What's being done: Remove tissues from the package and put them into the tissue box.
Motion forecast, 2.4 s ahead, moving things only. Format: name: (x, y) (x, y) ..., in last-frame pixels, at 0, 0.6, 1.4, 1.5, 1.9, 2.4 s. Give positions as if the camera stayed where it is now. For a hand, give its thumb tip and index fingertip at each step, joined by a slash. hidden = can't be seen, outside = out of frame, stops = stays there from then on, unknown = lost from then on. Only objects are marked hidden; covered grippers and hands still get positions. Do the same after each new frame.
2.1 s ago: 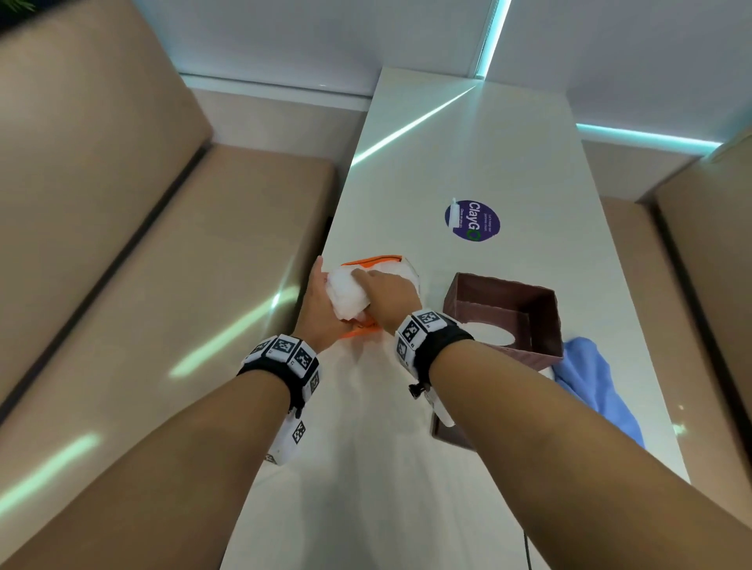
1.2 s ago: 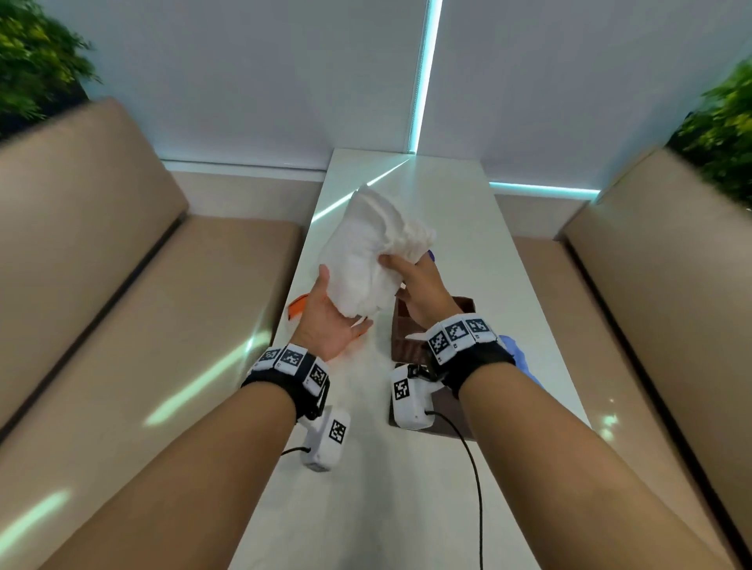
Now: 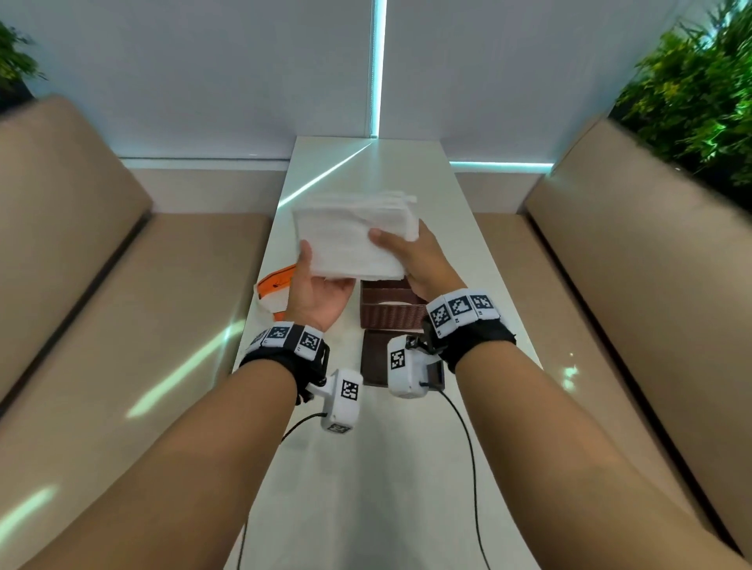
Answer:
stack of white tissues: (355, 237) (341, 236) (366, 279) (370, 285) (383, 311) (404, 275)
left hand: (318, 235)/(340, 239) (306, 214)/(340, 205) (346, 256)/(354, 262) (353, 266)/(357, 272) (366, 288)/(364, 291) (384, 268)/(390, 257)
right hand: (366, 236)/(375, 219) (350, 269)/(390, 211) (380, 257)/(400, 238) (380, 255)/(398, 254) (391, 293)/(404, 295) (420, 267)/(438, 255)

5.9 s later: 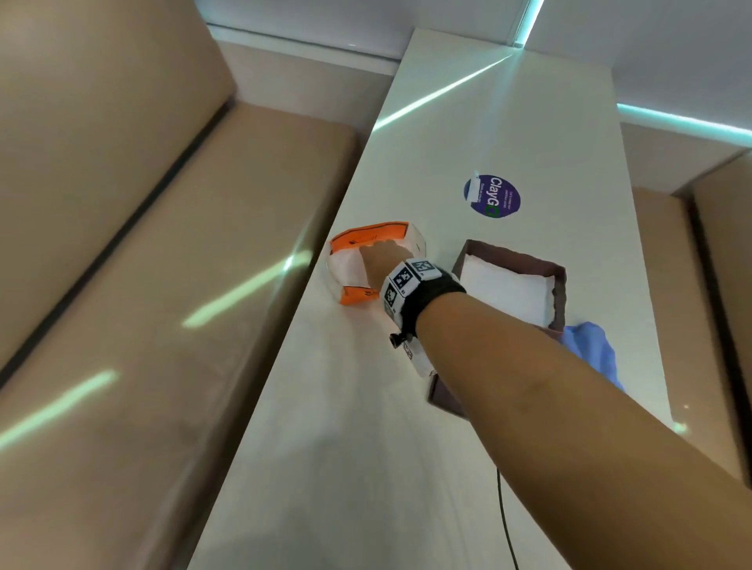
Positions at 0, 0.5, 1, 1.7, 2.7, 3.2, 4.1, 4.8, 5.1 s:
stack of white tissues: (356, 266) (356, 266) (363, 262) (372, 257) (438, 251) (453, 271) (463, 271) (457, 270) (452, 272)
orange tissue package: (371, 259) (371, 259) (371, 259) (371, 289) (386, 291) stops

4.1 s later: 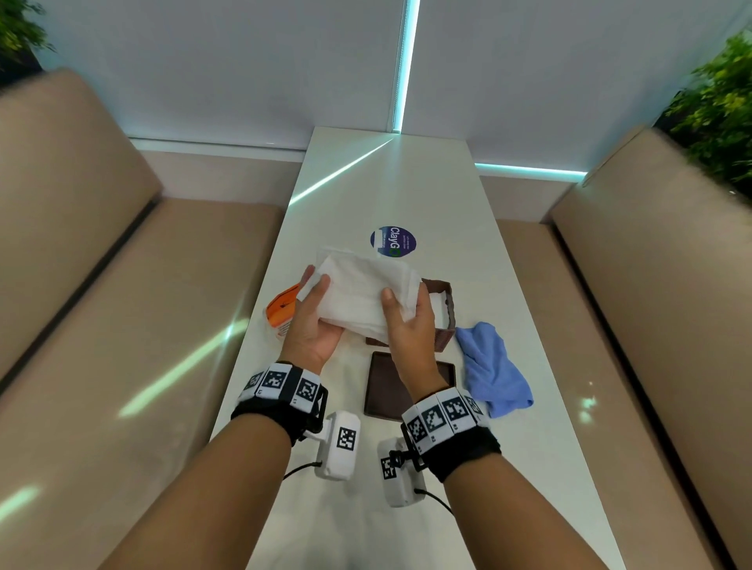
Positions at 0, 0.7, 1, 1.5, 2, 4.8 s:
stack of white tissues: (364, 294) (365, 295) (360, 292) (377, 296) (412, 293) (411, 296)
left hand: (338, 272)/(324, 264) (292, 271)/(329, 270) (345, 279)/(353, 268) (337, 273)/(345, 270) (374, 299)/(361, 291) unknown
right hand: (386, 289)/(394, 273) (380, 300)/(382, 287) (374, 311)/(374, 288) (369, 323)/(380, 298) (417, 309)/(420, 300) unknown

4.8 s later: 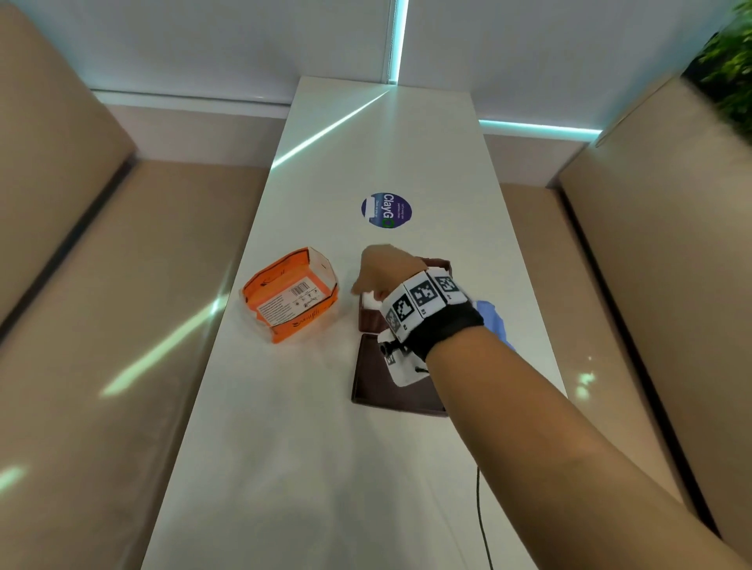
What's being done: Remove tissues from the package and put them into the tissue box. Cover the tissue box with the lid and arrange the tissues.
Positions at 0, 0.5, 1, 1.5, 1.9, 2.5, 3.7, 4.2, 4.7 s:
flat dark brown lid: (397, 376) hidden hidden hidden hidden hidden (407, 283) (406, 286) (407, 290)

